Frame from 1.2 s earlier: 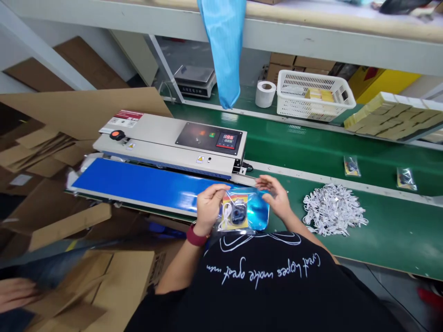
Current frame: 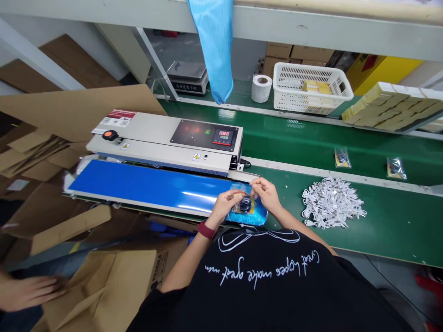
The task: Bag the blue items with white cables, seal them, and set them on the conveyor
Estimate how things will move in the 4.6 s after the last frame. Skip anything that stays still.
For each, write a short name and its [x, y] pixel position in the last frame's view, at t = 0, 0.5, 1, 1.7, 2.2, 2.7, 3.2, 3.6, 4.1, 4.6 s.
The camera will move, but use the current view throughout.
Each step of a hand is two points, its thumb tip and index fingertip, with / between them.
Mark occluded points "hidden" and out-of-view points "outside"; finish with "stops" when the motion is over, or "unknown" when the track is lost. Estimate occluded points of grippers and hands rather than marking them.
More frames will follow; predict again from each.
clear bag with blue item and yellow card: [243, 202] [241, 200] [231, 191] [199, 170] [199, 170] hidden hidden hidden hidden hidden
clear bag with blue item and yellow card: [342, 158] [342, 158] [342, 158] [342, 158] [342, 158] [376, 139] outside outside outside [325, 181]
coiled white cable: hidden hidden hidden hidden hidden [409, 199] [438, 148] [400, 156] [382, 164] [302, 186]
left hand: [243, 197]/[243, 193] [233, 189]/[231, 198] [227, 181]/[226, 185] [150, 204]/[153, 205] [311, 173]/[310, 177] [330, 144]/[329, 147] [355, 156]/[348, 160] [347, 164]/[334, 169] [322, 173]/[313, 179] [275, 186]/[273, 191]
right hand: [253, 186]/[252, 186] [254, 189]/[255, 193] [247, 182]/[247, 189] [255, 193]/[255, 200] [317, 196]/[313, 195] [367, 213]/[364, 210] [406, 159]/[399, 159] [366, 163]/[356, 164] [333, 199]/[321, 183] [290, 193]/[289, 194]

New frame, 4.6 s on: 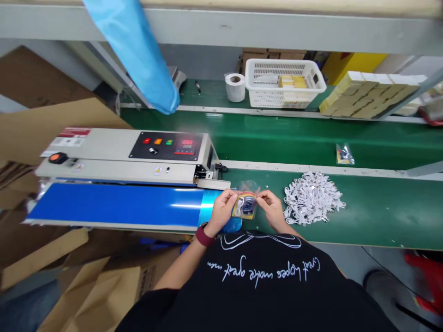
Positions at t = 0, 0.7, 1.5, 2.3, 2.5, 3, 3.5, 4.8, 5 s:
clear bag with blue item and yellow card: [246, 203] [203, 208] [156, 208] [151, 193] hidden hidden hidden hidden hidden
clear bag with blue item and yellow card: [344, 153] [344, 153] [344, 153] [344, 153] [344, 153] [324, 149] [326, 147] [239, 220] [236, 222]
coiled white cable: [246, 201] [198, 207] [154, 207] [152, 191] hidden hidden hidden hidden hidden
coiled white cable: hidden hidden hidden hidden [291, 216] [309, 218] hidden [234, 217] [230, 221]
left hand: [238, 195]/[238, 200] [205, 195]/[203, 202] [161, 191]/[161, 197] [252, 206]/[245, 214] [292, 182]/[287, 186] [325, 146]/[321, 150] [325, 145]/[324, 147] [235, 210]/[235, 212] [228, 212]/[235, 209]
right hand: [257, 199]/[258, 200] [226, 195]/[229, 202] [187, 199]/[189, 204] [285, 225]/[282, 225] [295, 224]/[291, 217] [313, 223]/[309, 217] [320, 226]/[318, 227] [247, 223]/[237, 212] [241, 222]/[233, 213]

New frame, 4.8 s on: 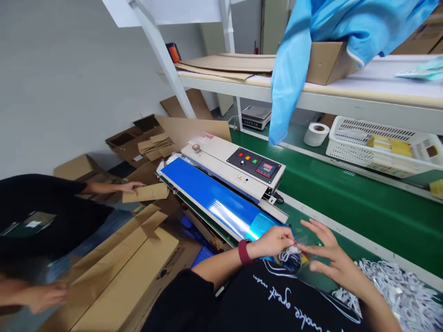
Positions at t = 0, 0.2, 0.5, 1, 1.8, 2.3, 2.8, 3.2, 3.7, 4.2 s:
clear bag with blue item and yellow card: [291, 258] [287, 257] [286, 256] [294, 240] [265, 236] [262, 223] [236, 204] [217, 190] stops
coiled white cable: [290, 252] [285, 253] [279, 252] [286, 239] [261, 234] [258, 220] [234, 204] [215, 191] [215, 191] hidden
left hand: [295, 244]/[293, 247] [289, 242]/[294, 244] [293, 244]/[298, 247] [295, 229]/[300, 233] [261, 219]/[257, 226] [261, 209]/[258, 210] [236, 191]/[232, 193] [195, 190]/[195, 194] [217, 198]/[216, 206] [238, 201]/[235, 210]
right hand: [308, 268]/[298, 248] [302, 261]/[294, 246] [300, 267]/[290, 250] [310, 242]/[311, 228] [286, 234]/[285, 242] [277, 220]/[277, 228] [249, 205]/[248, 209] [243, 213]/[243, 217] [252, 219]/[251, 223] [288, 240]/[286, 244]

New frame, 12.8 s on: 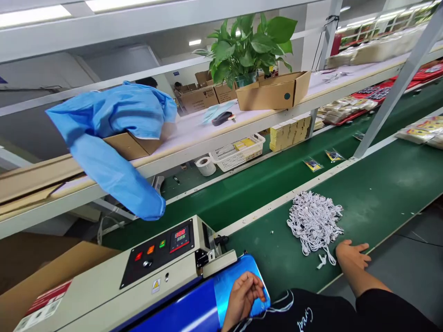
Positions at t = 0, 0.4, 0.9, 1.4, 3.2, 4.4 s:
clear bag with blue item and yellow card: [313, 164] [313, 164] [313, 164] [313, 164] [306, 157] [301, 211]
coiled white cable: hidden hidden hidden hidden [367, 211] [295, 206]
left hand: [253, 277]/[257, 285] [252, 276]/[257, 284] [253, 276]/[256, 283] [256, 272]/[259, 280] [295, 168]/[296, 169] [286, 212]/[290, 216]
right hand: [349, 240]/[369, 248] [349, 240]/[369, 247] [349, 240]/[368, 246] [354, 238]/[374, 244] [371, 208]/[367, 209] [300, 199]/[300, 203]

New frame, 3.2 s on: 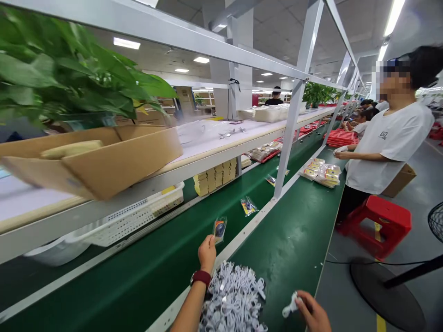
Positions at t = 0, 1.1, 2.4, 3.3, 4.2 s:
coiled white cable: [291, 305] outside hidden hidden hidden
left hand: [213, 238]/[216, 238] outside outside unknown
right hand: [293, 300]/[291, 298] outside unknown

